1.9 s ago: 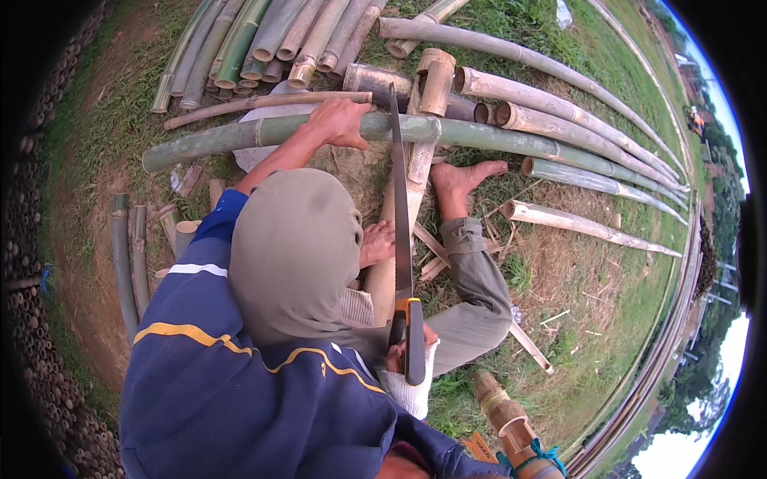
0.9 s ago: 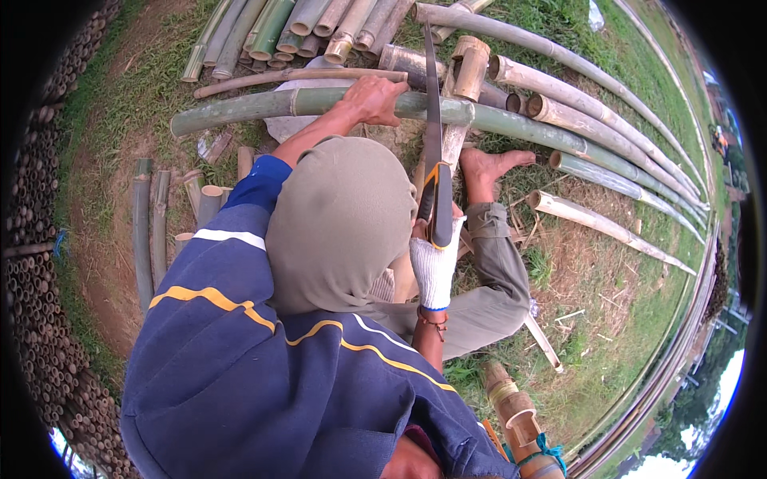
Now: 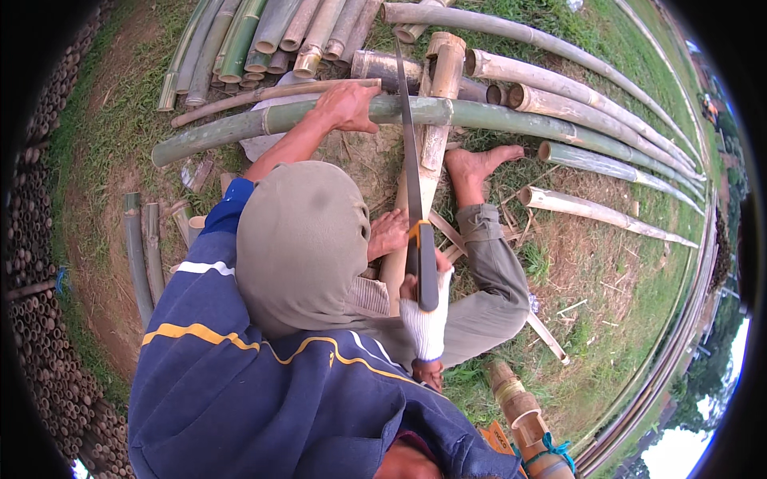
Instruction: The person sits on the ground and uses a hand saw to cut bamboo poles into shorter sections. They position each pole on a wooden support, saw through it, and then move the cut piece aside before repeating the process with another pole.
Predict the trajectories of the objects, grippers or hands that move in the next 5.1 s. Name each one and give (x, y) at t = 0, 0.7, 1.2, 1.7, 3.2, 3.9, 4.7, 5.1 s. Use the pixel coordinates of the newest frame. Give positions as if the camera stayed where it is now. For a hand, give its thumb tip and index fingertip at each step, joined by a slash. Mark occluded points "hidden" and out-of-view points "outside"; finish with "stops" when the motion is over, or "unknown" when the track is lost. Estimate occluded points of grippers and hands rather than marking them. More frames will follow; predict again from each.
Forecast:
hand saw with black and orange handle: (416, 204) (416, 135) (414, 212) (419, 246) (411, 190) (412, 189) (428, 250) (412, 177)
long green bamboo pole: (451, 111) (458, 111) (453, 113) (454, 116) (446, 117) (448, 110) (468, 123) (450, 109)
right hand: (407, 275)/(426, 244) (403, 200)/(427, 172) (401, 284)/(424, 255) (414, 287)/(437, 260) (391, 240)/(420, 199) (404, 250)/(425, 217) (411, 306)/(431, 276) (404, 242)/(423, 212)

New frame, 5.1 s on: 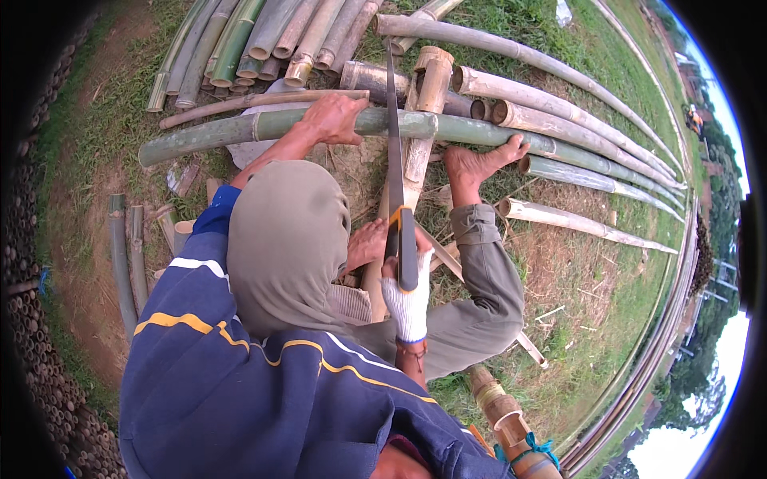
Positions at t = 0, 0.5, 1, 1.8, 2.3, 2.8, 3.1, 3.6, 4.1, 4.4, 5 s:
hand saw with black and orange handle: (397, 192) (402, 133) (404, 138) (389, 184) (395, 158) (400, 161) (388, 266) (388, 185) (399, 150) (402, 261) (403, 258)
right hand: (387, 254)/(406, 225) (391, 197)/(411, 166) (393, 215)/(416, 181) (377, 249)/(398, 216) (378, 225)/(404, 193) (382, 222)/(408, 190) (371, 320)/(394, 286) (368, 256)/(395, 218) (391, 216)/(413, 185) (395, 302)/(412, 278) (392, 311)/(409, 286)

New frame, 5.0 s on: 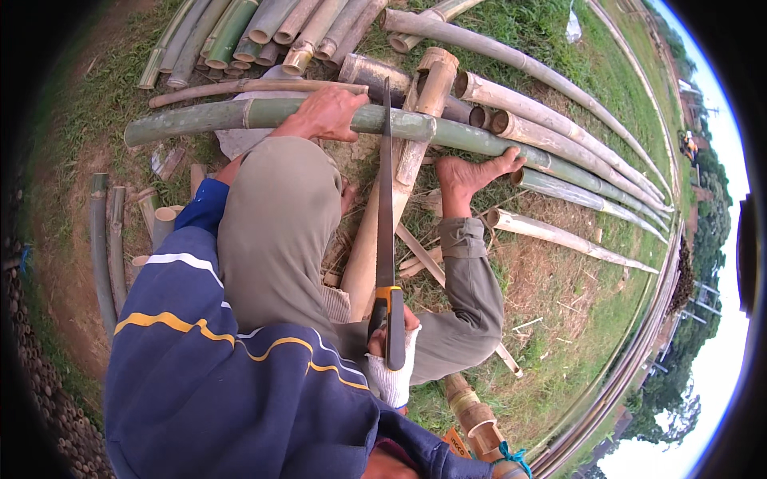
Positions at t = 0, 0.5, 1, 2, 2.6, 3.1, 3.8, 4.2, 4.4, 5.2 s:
hand saw with black and orange handle: (386, 257) (381, 257) (382, 196) (390, 140) (386, 148) (377, 173) (378, 165) (360, 145) (368, 153) (378, 260)
long green bamboo pole: (434, 129) (431, 127) (430, 123) (437, 130) (435, 128) (429, 126) (433, 130) (411, 110) (420, 126) (426, 139)
right hand: (372, 312)/(391, 287) (368, 319)/(389, 290) (371, 258)/(389, 227) (375, 201)/(396, 172) (365, 221)/(386, 191) (364, 243)/(383, 213) (358, 218)/(381, 187) (342, 214)/(370, 177) (343, 215)/(371, 180) (345, 308)/(376, 268)

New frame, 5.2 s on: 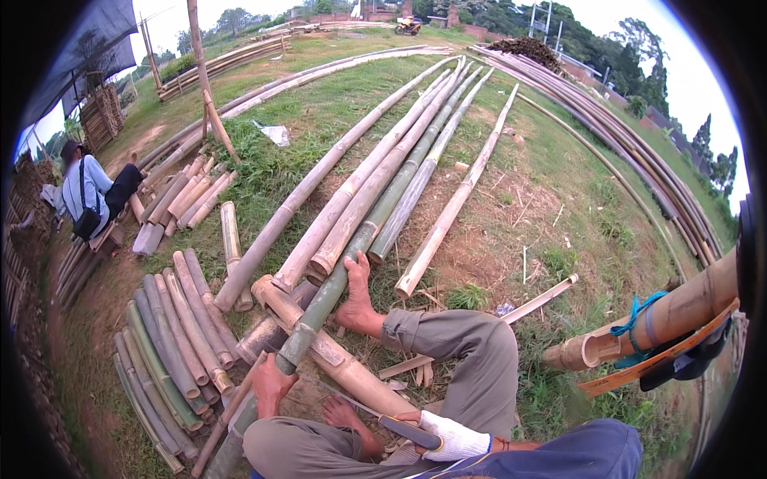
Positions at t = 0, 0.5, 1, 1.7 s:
hand saw with black and orange handle: (369, 411) (316, 381) (283, 367) (315, 388)
left hand: (276, 380)/(255, 369) (279, 376)/(258, 362) (283, 375)/(261, 353) (282, 377)/(260, 353)
right hand: (396, 448)/(374, 415) (339, 418)/(322, 388) (320, 400)/(303, 371) (357, 415)/(335, 388)

